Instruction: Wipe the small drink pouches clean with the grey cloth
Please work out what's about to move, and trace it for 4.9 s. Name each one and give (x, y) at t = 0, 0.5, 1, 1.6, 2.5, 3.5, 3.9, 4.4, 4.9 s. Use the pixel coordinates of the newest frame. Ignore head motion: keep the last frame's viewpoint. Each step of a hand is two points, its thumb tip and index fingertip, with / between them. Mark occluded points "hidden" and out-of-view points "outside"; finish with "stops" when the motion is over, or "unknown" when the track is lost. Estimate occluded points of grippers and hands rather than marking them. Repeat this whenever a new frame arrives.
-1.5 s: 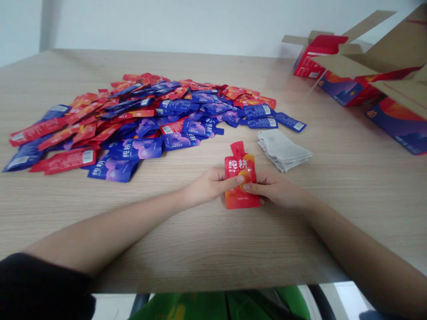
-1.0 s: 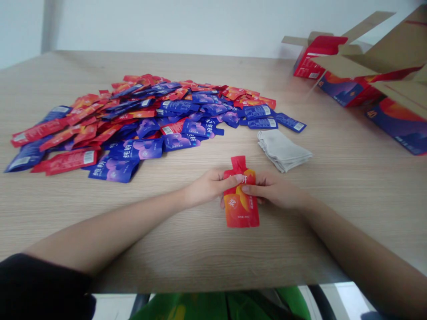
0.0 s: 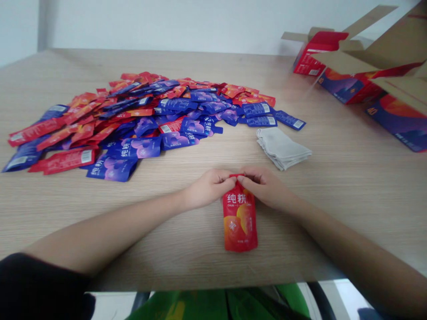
red drink pouch: (240, 215) (241, 218) (239, 218) (238, 219) (241, 209) (239, 201) (240, 201) (238, 201) (240, 196)
left hand: (239, 181)/(241, 194) (239, 183)/(241, 196) (239, 180)/(235, 196) (238, 179)/(232, 196) (239, 182)/(241, 189) (243, 180)/(244, 185) (243, 179)/(245, 183) (244, 181)/(246, 185) (241, 175)/(240, 184)
right hand: (236, 180)/(240, 190) (238, 183)/(244, 191) (238, 181)/(245, 192) (238, 181)/(245, 192) (240, 178)/(245, 187) (239, 178)/(241, 184) (238, 179)/(237, 185) stops

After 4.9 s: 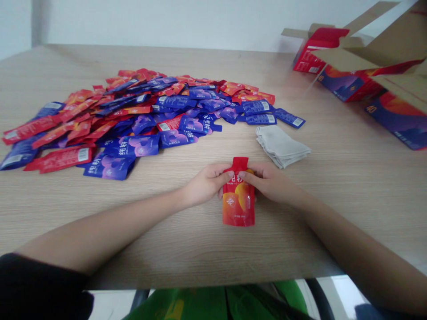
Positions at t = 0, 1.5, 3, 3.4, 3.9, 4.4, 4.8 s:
red drink pouch: (239, 194) (241, 193) (240, 183) (239, 185) (239, 182) (238, 176) (239, 174)
left hand: (240, 173)/(239, 182) (246, 181)/(235, 189) (244, 181)/(240, 190) (242, 178)/(242, 188) (242, 179)/(241, 188) (243, 186)/(242, 194) (241, 179)/(242, 189)
right hand: (236, 177)/(236, 183) (238, 177)/(240, 186) (238, 175)/(242, 188) (238, 176)/(245, 190) (237, 180)/(238, 189) (238, 177)/(238, 185) (238, 177)/(241, 185)

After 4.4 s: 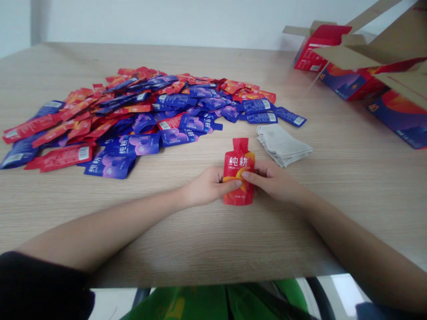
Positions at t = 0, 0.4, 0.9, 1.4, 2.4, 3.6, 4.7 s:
red drink pouch: (239, 174) (240, 173) (241, 175) (240, 169) (242, 161) (240, 154) (240, 153)
left hand: (244, 184)/(243, 193) (242, 177)/(243, 188) (241, 178)/(242, 188) (242, 178)/(238, 190) (247, 184)/(236, 191) (242, 182)/(230, 197) (241, 179)/(231, 198)

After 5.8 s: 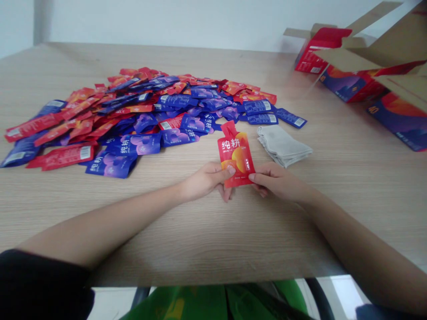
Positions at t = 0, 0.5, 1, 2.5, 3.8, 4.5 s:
red drink pouch: (236, 157) (239, 159) (240, 163) (242, 177) (238, 206) (241, 213)
left hand: (239, 169)/(230, 196) (244, 175)/(234, 194) (244, 178)/(231, 198) (243, 179)/(245, 188) (241, 181)/(235, 195) (241, 176)/(233, 192)
right hand: (245, 178)/(259, 192) (244, 176)/(255, 192) (239, 181)/(250, 196) (240, 178)/(245, 191) stops

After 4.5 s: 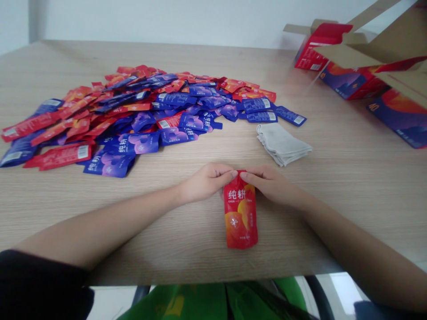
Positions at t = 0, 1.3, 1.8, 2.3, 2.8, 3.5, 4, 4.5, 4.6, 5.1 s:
red drink pouch: (240, 212) (238, 202) (240, 199) (239, 197) (240, 191) (238, 193) (239, 189) (240, 183) (239, 185) (239, 180)
left hand: (240, 175)/(232, 190) (242, 178)/(243, 184) (241, 175)/(243, 183) (242, 173)/(243, 180) (240, 171)/(240, 179) (244, 179)/(243, 183) (244, 178)/(242, 189) (244, 179)/(242, 187) (243, 178)/(241, 189) (244, 183)/(243, 192)
right hand: (237, 175)/(244, 192) (238, 176)/(234, 183) (239, 174)/(237, 182) (242, 173)/(244, 186) (245, 169)/(249, 183) (237, 176)/(246, 191) (238, 172)/(245, 187) (238, 172)/(244, 185) (238, 173)/(242, 186) (240, 171)/(244, 183)

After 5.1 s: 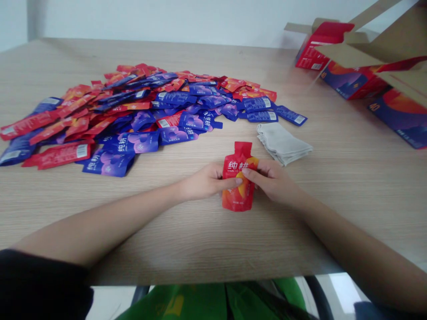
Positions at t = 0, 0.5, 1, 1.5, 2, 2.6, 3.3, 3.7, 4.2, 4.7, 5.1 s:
red drink pouch: (240, 180) (238, 182) (241, 180) (241, 177) (239, 172) (239, 166) (243, 154) (237, 164) (237, 192) (240, 210) (241, 214)
left hand: (245, 183)/(243, 192) (241, 179)/(242, 189) (243, 178)/(243, 187) (244, 180)/(243, 187) (245, 177)/(241, 185) (245, 179)/(239, 189) (245, 181)/(235, 192) (243, 175)/(237, 189) (243, 173)/(239, 188) (239, 177)/(241, 188) (239, 180)/(244, 188)
right hand: (240, 171)/(244, 182) (238, 175)/(242, 186) (240, 173)/(243, 185) (239, 174)/(242, 189) (239, 178)/(239, 190) (239, 176)/(241, 187) (239, 174)/(243, 186) (239, 192)/(242, 197) (239, 175)/(241, 188) (238, 179)/(243, 190) (237, 178)/(240, 183)

